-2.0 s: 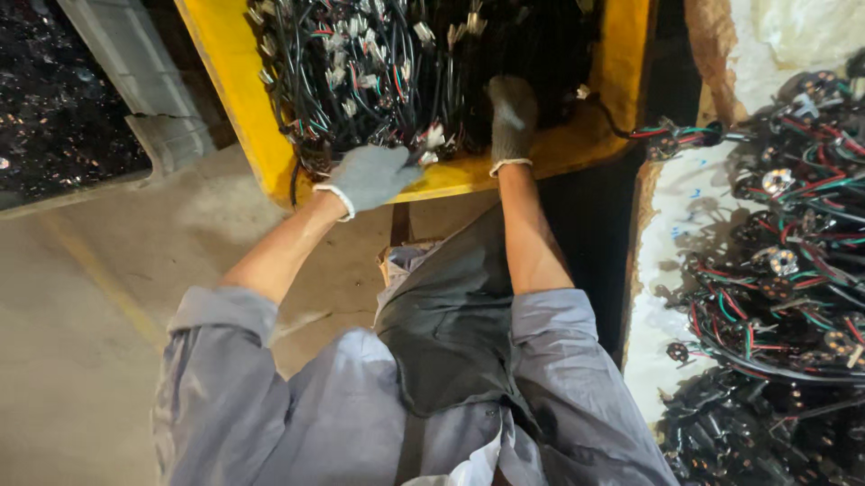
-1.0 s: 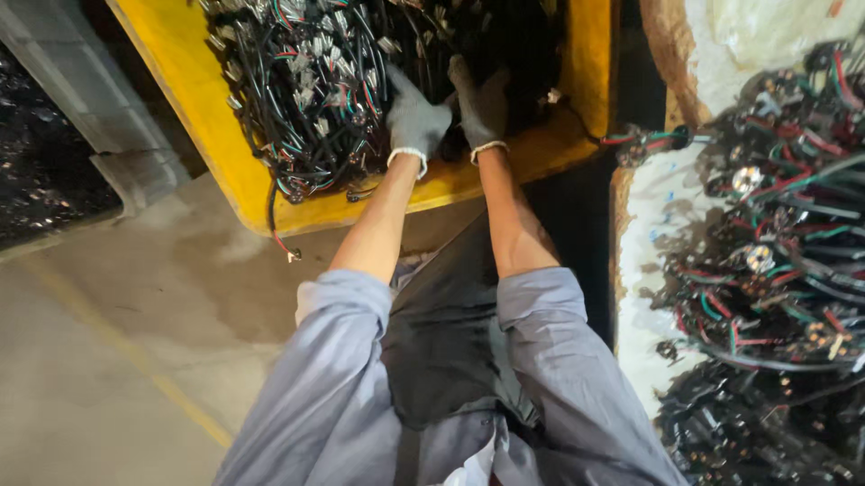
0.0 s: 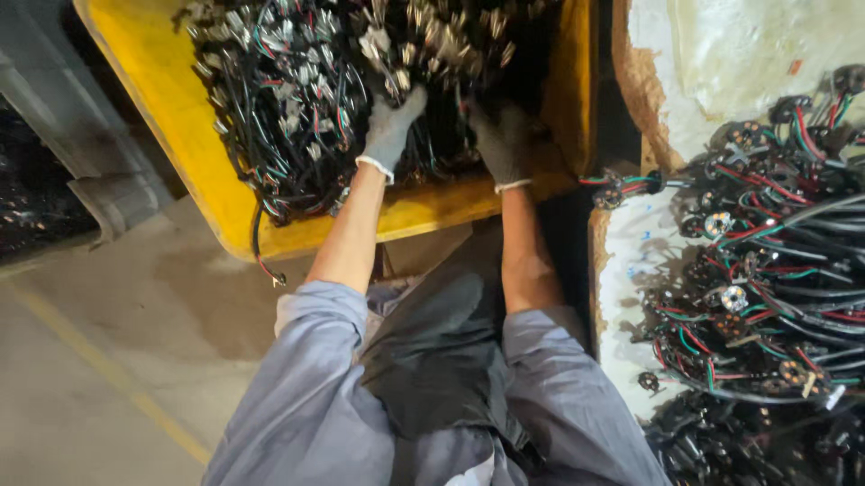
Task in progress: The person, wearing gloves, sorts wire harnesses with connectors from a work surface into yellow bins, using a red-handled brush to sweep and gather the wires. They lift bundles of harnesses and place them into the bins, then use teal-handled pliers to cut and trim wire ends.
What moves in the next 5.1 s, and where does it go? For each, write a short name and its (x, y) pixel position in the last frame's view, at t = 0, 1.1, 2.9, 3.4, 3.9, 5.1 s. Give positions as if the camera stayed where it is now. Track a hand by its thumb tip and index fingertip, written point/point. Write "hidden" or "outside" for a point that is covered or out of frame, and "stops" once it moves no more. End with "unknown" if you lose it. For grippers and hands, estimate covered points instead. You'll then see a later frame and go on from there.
bundle of black wire harnesses: (435, 68) (414, 112) (431, 135) (491, 151) (465, 128) (525, 117)
left hand: (428, 86)/(378, 78) (427, 161)/(421, 136) unknown
right hand: (465, 97)/(468, 92) (428, 177)/(427, 157) (492, 83)/(484, 75) (602, 101)/(569, 74) (521, 130)/(479, 109) (556, 137)/(525, 96)

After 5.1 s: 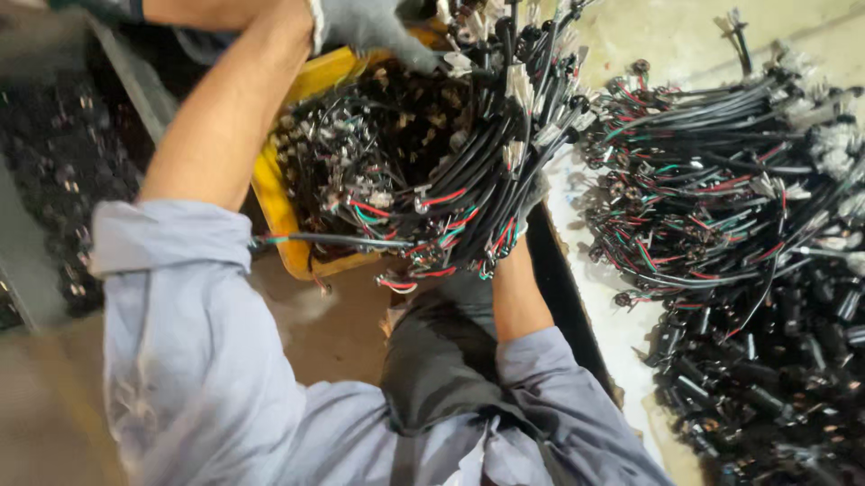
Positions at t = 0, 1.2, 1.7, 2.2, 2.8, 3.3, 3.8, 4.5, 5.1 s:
bundle of black wire harnesses: (493, 155) (630, 110) (724, 127) (697, 118) (694, 103) (719, 115) (709, 128) (702, 117) (709, 118)
black wire harness with round metal end: hidden hidden hidden hidden (568, 30) (591, 120) (562, 144) (577, 96) (632, 183)
right hand: (516, 161)/(489, 140) (655, 119)/(642, 96) (754, 126)/(732, 116) (745, 64)/(750, 60) (712, 93)/(722, 109) (715, 122)/(716, 117) (798, 51)/(808, 30) (694, 76)/(693, 74) (722, 114)/(705, 94)

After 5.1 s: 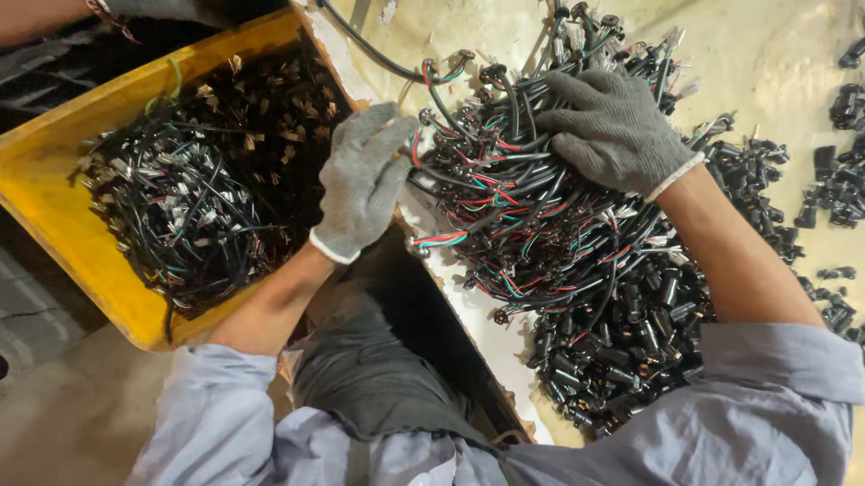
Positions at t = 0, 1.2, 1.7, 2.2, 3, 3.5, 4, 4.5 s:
black wire harness with round metal end: (487, 223) (509, 311) (510, 279) (522, 278) (476, 261) stops
left hand: (411, 161)/(417, 120) (574, 213)/(570, 195) (490, 345)/(508, 313) (522, 358)/(547, 329) unknown
right hand: (557, 140)/(541, 117) (544, 143)/(541, 122) (550, 190)/(568, 132) (550, 189)/(567, 132) (548, 198)/(566, 128) (545, 200)/(565, 128) stops

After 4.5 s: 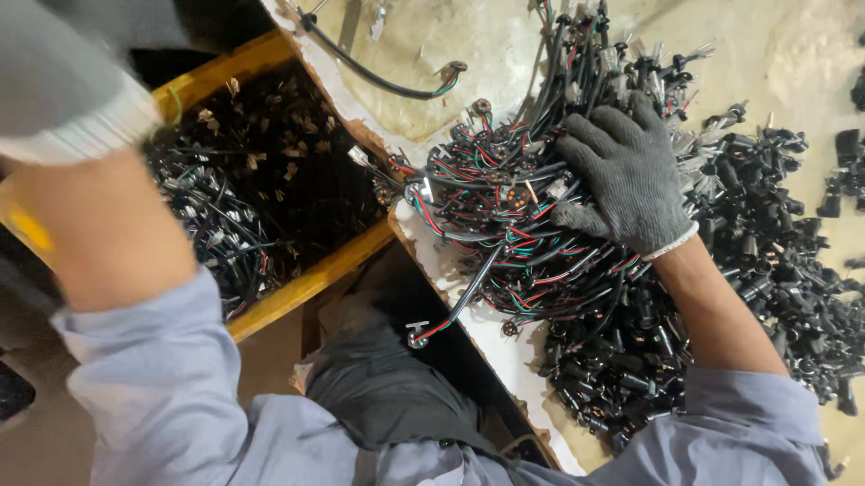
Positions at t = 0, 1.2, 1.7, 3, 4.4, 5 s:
red-handled brush: hidden (472, 68) (485, 97) (451, 160) (428, 174) (400, 179)
left hand: outside (454, 54)/(452, 65) (479, 57)/(480, 59) (411, 138)/(417, 141) (385, 165)/(390, 164) (378, 174)/(377, 172)
right hand: (544, 215)/(564, 140) (547, 229)/(567, 147) (547, 228)/(570, 143) (547, 223)/(573, 143) (561, 215)/(587, 140) (560, 216)/(586, 142)

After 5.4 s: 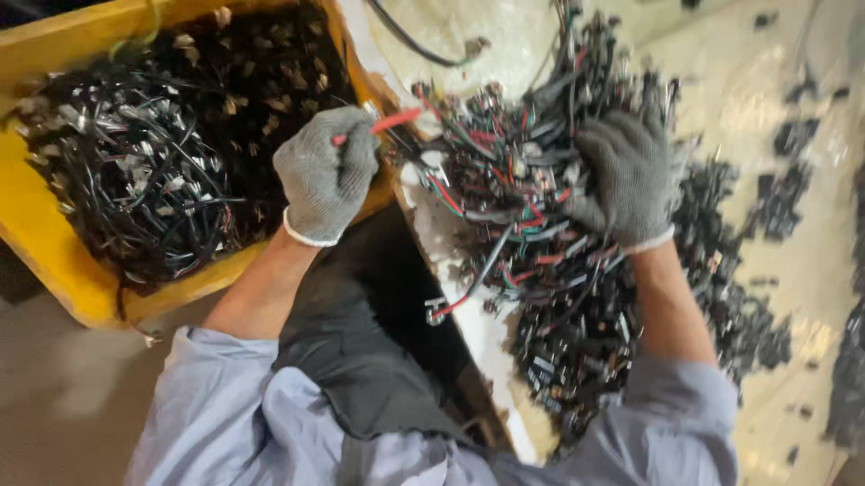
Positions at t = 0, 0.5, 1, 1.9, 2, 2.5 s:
red-handled brush: (392, 121) (352, 244) (402, 209) (406, 187) (423, 191) (399, 221)
left hand: (383, 131)/(381, 124) (281, 257)/(293, 241) (350, 193)/(358, 195) (405, 201)/(405, 192) (399, 206)/(396, 198) (359, 230)/(365, 225)

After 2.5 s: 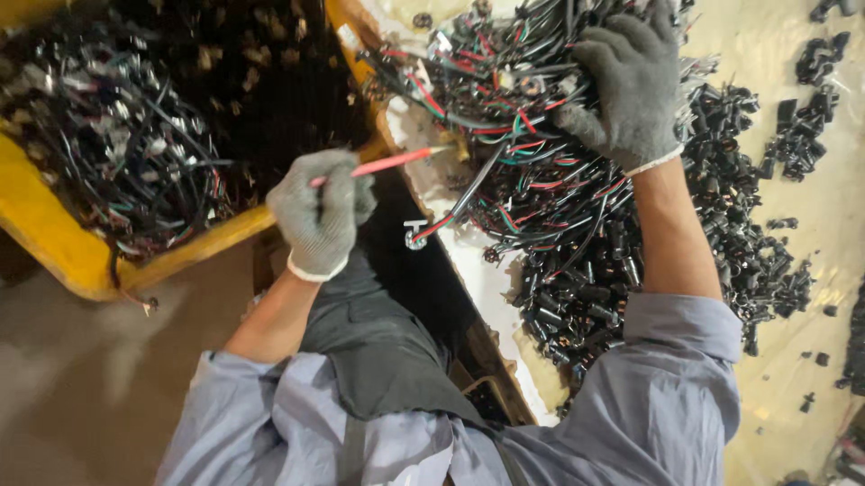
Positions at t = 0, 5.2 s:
red-handled brush: (389, 162) (304, 239)
left hand: (347, 174)/(353, 169) (235, 269)/(242, 259)

